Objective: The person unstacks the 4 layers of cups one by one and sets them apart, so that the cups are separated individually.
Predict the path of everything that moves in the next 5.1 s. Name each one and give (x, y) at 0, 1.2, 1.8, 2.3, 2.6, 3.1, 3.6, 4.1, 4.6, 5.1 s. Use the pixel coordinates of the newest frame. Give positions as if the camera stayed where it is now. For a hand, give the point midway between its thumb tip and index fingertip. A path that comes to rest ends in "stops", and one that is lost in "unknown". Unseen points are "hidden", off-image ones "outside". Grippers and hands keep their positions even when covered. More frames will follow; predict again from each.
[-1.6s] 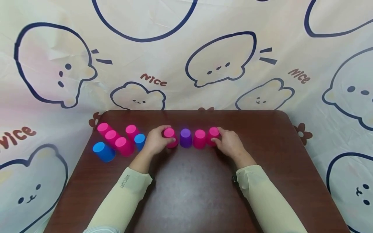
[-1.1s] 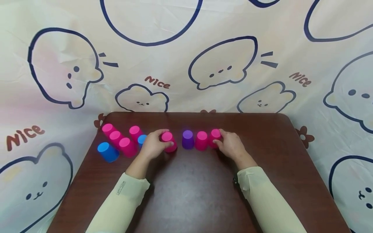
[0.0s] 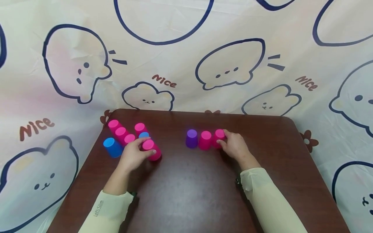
pink plastic cup: (152, 150) (134, 154) (136, 152) (135, 152) (138, 150) stops
left hand: (147, 144) (130, 148) (131, 147) (130, 146) (130, 144) (132, 138) (139, 132) (153, 130) (167, 131) (176, 131)

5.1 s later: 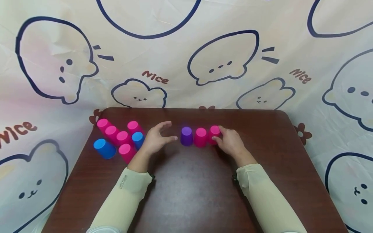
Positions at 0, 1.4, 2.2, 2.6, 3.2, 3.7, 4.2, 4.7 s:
pink plastic cup: (128, 153) (128, 153) (128, 153) (128, 153) (128, 153) (128, 153) (128, 153) (114, 154)
purple plastic cup: (186, 136) (187, 135) (180, 135) (175, 138) (165, 145) (155, 150) (147, 153) (143, 154)
left hand: (170, 130) (185, 131) (178, 131) (172, 133) (162, 139) (153, 144) (145, 145) (141, 146)

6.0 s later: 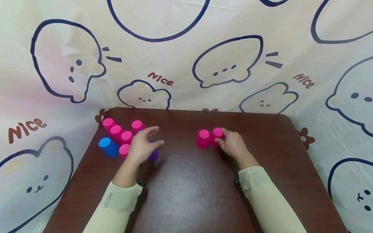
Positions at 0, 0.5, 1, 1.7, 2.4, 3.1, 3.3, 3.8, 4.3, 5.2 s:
pink plastic cup: (203, 138) (203, 138) (203, 138) (203, 138) (204, 139) (200, 139) (195, 142) (176, 155) (167, 158) (145, 166)
left hand: (157, 135) (168, 132) (177, 131) (194, 132) (202, 135) (198, 135) (193, 139) (173, 150) (163, 154) (139, 160)

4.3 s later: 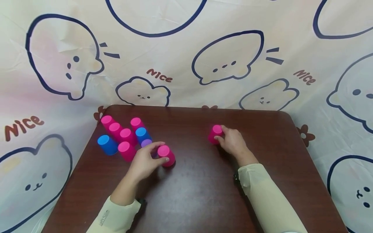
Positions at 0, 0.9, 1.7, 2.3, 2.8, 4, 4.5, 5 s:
pink plastic cup: (166, 155) (144, 163) (135, 162) stops
pink plastic cup: (216, 134) (216, 134) (216, 134) (216, 134) (215, 135) (193, 136) (185, 136) (173, 136)
left hand: (162, 151) (138, 158) (129, 157) (130, 157) (127, 157) (122, 160) stops
right hand: (213, 134) (214, 133) (214, 133) (214, 134) (213, 134) (191, 135) (182, 135) (171, 134)

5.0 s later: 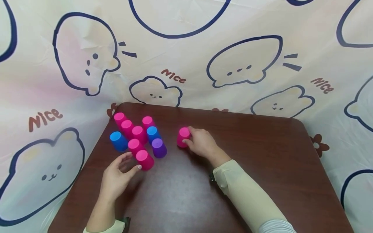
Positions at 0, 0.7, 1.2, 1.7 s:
pink plastic cup: (184, 137) (173, 140) (170, 143) (170, 143)
right hand: (182, 135) (171, 137) (167, 140) (170, 140)

